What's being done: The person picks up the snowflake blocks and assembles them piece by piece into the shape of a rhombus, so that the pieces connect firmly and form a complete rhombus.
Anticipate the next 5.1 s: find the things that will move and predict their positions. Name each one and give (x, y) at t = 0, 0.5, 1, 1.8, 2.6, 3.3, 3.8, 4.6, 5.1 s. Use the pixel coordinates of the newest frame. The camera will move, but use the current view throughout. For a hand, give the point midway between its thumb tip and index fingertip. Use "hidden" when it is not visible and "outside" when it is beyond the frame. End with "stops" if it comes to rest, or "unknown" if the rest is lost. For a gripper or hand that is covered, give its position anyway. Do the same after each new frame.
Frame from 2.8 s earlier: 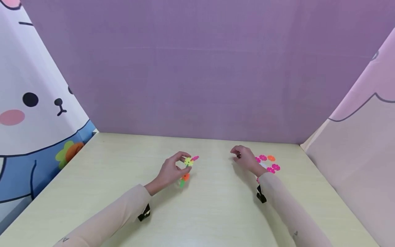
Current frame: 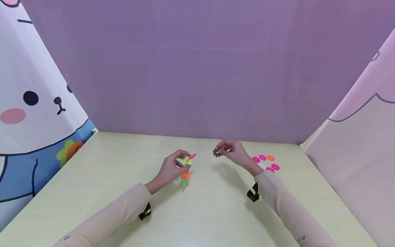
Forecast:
brown snowflake block: (217, 152) (202, 153) (199, 155) (197, 155) (195, 154) (194, 154) (194, 154) (195, 151) (194, 150)
green snowflake block: hidden hidden hidden (251, 168) (251, 168) (251, 168) (251, 168) (251, 165) (247, 161)
right hand: (216, 150) (201, 150) (197, 151) (195, 152) (204, 151) (239, 160) (250, 167) (251, 164) (248, 159)

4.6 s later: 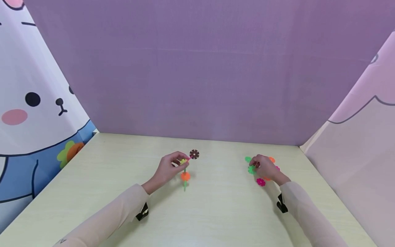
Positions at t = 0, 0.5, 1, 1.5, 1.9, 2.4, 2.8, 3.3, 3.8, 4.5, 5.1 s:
green snowflake block: (252, 169) (248, 165) (236, 157) (218, 149) (206, 150) (203, 150) stops
right hand: (252, 169) (248, 164) (235, 156) (219, 148) (207, 149) (203, 150) stops

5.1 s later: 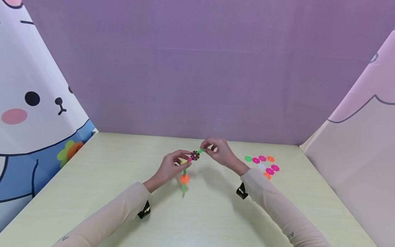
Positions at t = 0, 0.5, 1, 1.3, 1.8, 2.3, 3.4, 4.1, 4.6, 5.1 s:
multicolored chain of snowflake blocks: (185, 174) (182, 176) (181, 176) stops

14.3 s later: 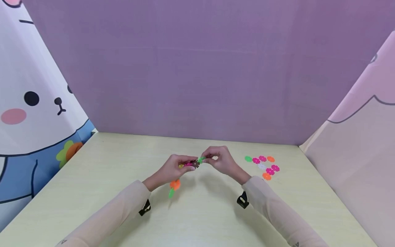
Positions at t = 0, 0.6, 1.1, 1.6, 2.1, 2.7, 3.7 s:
multicolored chain of snowflake blocks: (177, 180) (177, 181) (180, 178) (179, 178) (182, 178) (185, 178) (186, 175)
green snowflake block: (201, 160) (199, 160) (201, 157) (197, 155) (198, 155) (196, 154) (193, 151)
green snowflake block: (248, 158) (248, 158) (248, 158) (248, 158) (248, 158) (248, 158) (240, 151)
right hand: (200, 160) (199, 161) (199, 158) (216, 156) (238, 156) (247, 158) (239, 150)

